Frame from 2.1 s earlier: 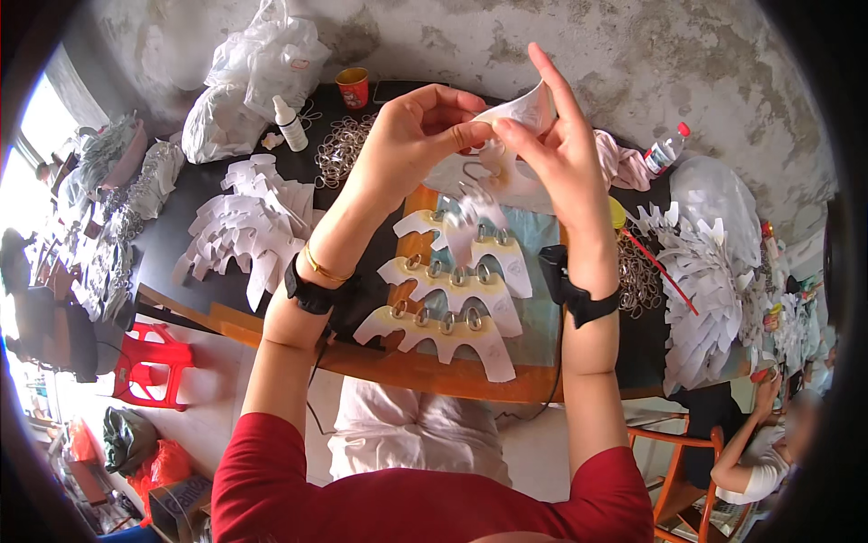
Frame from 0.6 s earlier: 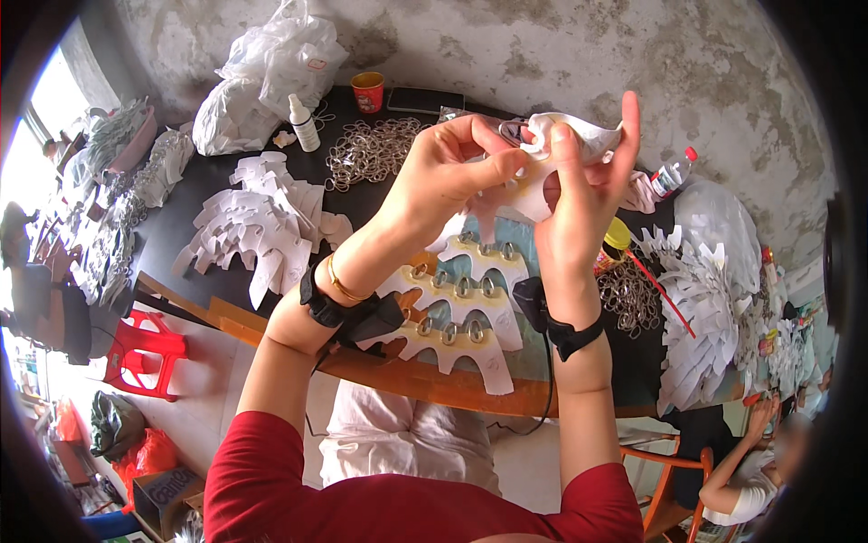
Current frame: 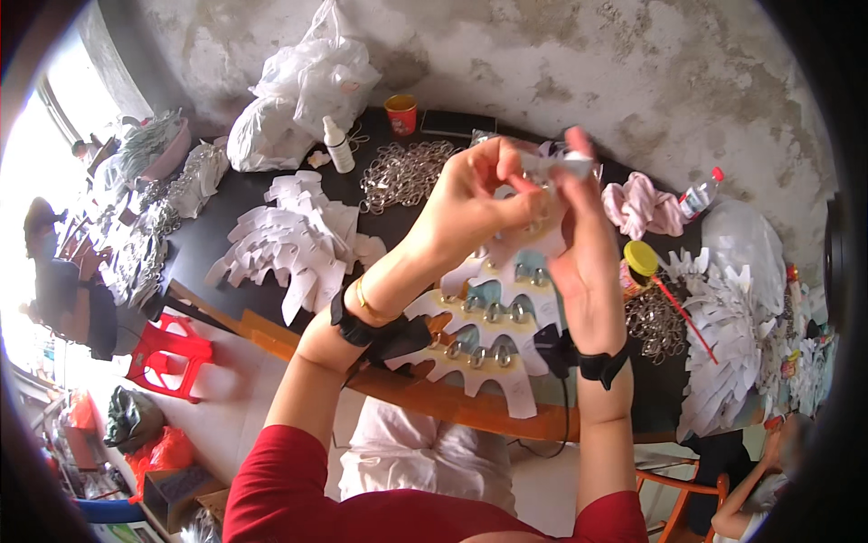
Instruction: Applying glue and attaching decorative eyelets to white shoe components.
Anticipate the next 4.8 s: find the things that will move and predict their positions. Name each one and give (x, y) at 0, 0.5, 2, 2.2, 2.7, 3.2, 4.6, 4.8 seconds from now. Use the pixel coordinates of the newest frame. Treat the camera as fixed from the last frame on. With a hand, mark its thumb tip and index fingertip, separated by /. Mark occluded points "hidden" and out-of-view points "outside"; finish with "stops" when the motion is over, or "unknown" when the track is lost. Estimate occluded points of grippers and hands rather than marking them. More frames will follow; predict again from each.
white shoe piece with metal eyelets: (532, 204) (561, 199) (557, 194) (535, 167) (525, 150) (520, 156) (533, 176) (554, 178)
left hand: (542, 202)/(502, 179) (538, 183)/(530, 163) (546, 204)/(540, 202) (512, 157)/(507, 163) (514, 160)/(522, 161) (522, 169)/(529, 159) (525, 185)/(538, 181) (530, 172)/(538, 161)
right hand: (560, 173)/(568, 137) (571, 168)/(602, 111) (563, 161)/(610, 105) (592, 162)/(611, 148) (548, 180)/(562, 183) (553, 180)/(562, 183) (547, 190)/(545, 191) (558, 174)/(562, 185)

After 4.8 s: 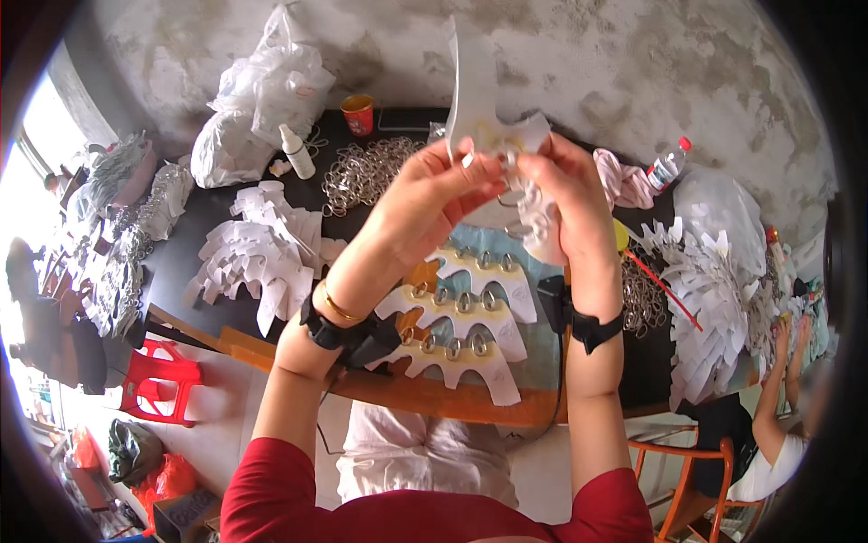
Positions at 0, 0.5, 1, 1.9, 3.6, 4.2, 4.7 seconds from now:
white shoe piece with metal eyelets: (509, 160) (482, 155) (502, 162) (476, 169) (494, 173) (471, 176) (495, 181)
left hand: (482, 156)/(491, 144) (450, 150)/(447, 144) (484, 164)/(468, 153) (484, 166)/(488, 143) (486, 169)/(477, 147) (462, 151)/(464, 134) (493, 175)/(487, 161)
right hand: (513, 156)/(518, 167) (557, 152)/(566, 138) (512, 165)/(518, 151) (510, 176)/(513, 136) (506, 178)/(502, 168) (503, 158)/(482, 148) (511, 138)/(503, 144)

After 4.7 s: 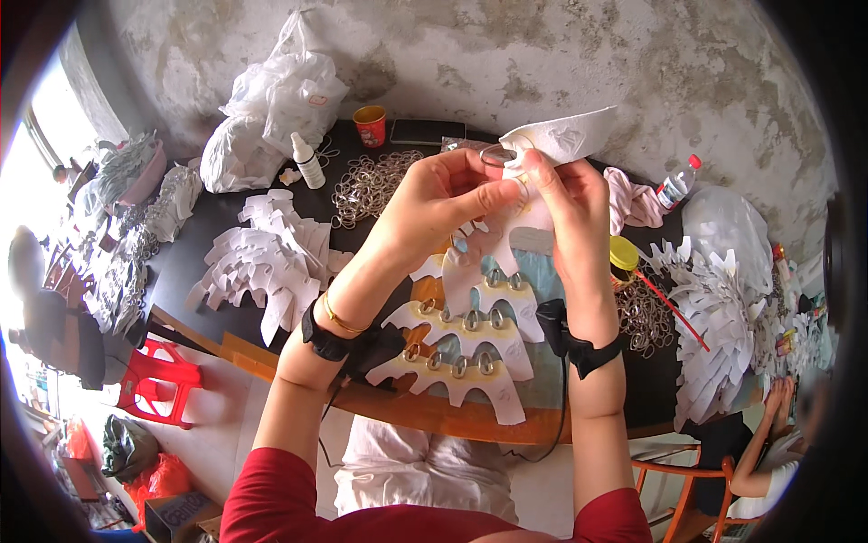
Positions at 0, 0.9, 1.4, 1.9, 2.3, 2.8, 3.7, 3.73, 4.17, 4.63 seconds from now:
white shoe piece with metal eyelets: (513, 197) (517, 211) (523, 216) (510, 237) (512, 246) (490, 199) hidden hidden hidden hidden
left hand: (511, 191)/(506, 177) (489, 168)/(481, 172) (477, 146)/(493, 163) (480, 153)/(494, 163) (472, 151)/(488, 163) (436, 130)/(462, 145) (439, 228)/(449, 231) (430, 245)/(438, 246) (364, 308)/(375, 298) (423, 252)/(418, 243)
right hand: (530, 155)/(521, 160) (515, 175)/(510, 172) (539, 153)/(513, 164) (515, 166)/(501, 178) (499, 200)/(487, 192) (488, 179)/(493, 194) (762, 255)/(759, 245) (748, 270)/(754, 260) (702, 344)/(690, 315) (599, 389)/(578, 372)

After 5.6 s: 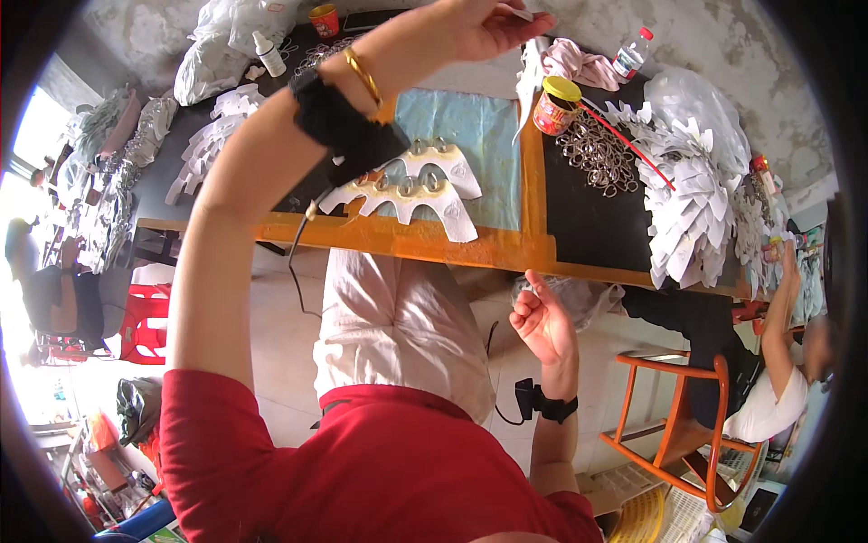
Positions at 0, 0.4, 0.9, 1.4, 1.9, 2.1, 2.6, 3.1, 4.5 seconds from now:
white shoe piece with metal eyelets: (532, 68) (541, 216) (538, 246) (534, 257) (534, 256) (533, 258) (536, 252) (539, 247) (536, 254)
left hand: (518, 4)/(528, 14) (531, 245)/(539, 252) (525, 312)/(531, 306) (523, 287)/(539, 287) (517, 282)/(529, 287) (515, 286)/(523, 291) stops
right hand: (546, 288)/(529, 272) (543, 294)/(530, 285) (554, 303)/(546, 302) (552, 308)/(548, 304) (554, 304)/(547, 303) (544, 297)/(536, 300) (539, 291)/(534, 297) (529, 287)/(534, 283) (540, 295)/(540, 292)

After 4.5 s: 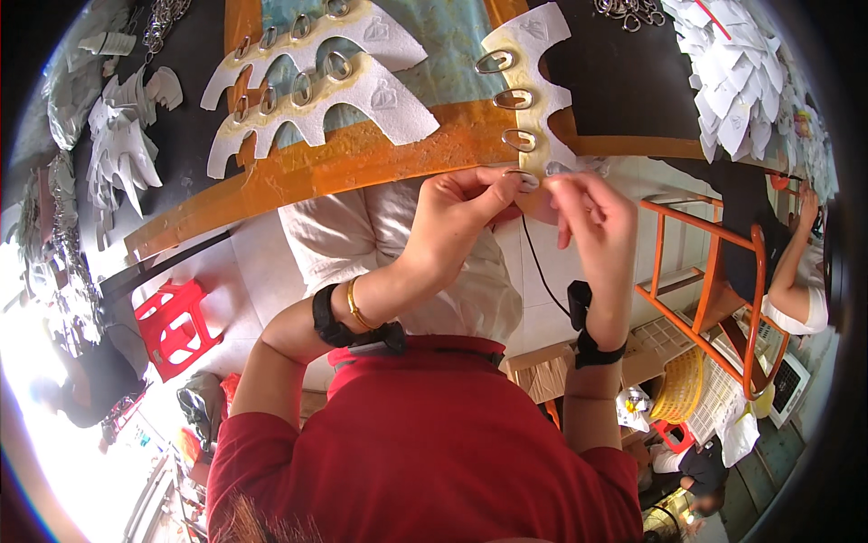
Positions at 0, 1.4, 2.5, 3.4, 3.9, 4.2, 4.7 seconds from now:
white shoe piece with metal eyelets: (534, 115) (534, 125) (471, 139) outside outside outside hidden
left hand: (513, 178)/(524, 179) (515, 196)/(519, 190) (443, 160)/(435, 146) unknown
right hand: (556, 188)/(554, 181) (532, 185)/(539, 179) (481, 146)/(410, 15) unknown

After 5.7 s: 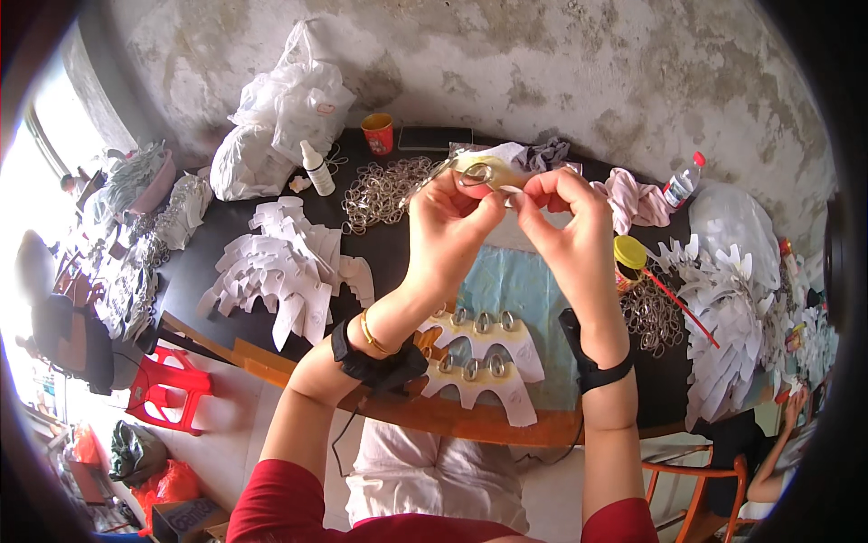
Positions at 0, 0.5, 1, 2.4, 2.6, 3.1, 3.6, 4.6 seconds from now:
white shoe piece with metal eyelets: (491, 170) (507, 173) (487, 160) (493, 163) (497, 162) (513, 169) (503, 164) (496, 162)
left hand: (496, 193)/(496, 186) (516, 200)/(520, 188) (492, 181)/(490, 176) (504, 189)/(499, 173) (505, 190)/(500, 173) (516, 197)/(510, 178) (510, 194)/(501, 166) (506, 189)/(497, 162)
right hand: (523, 201)/(531, 197) (536, 193)/(534, 193) (511, 203)/(523, 194) (536, 194)/(532, 204) (516, 208)/(518, 208) (537, 200)/(541, 207) (528, 199)/(530, 206) (525, 191)/(523, 197)

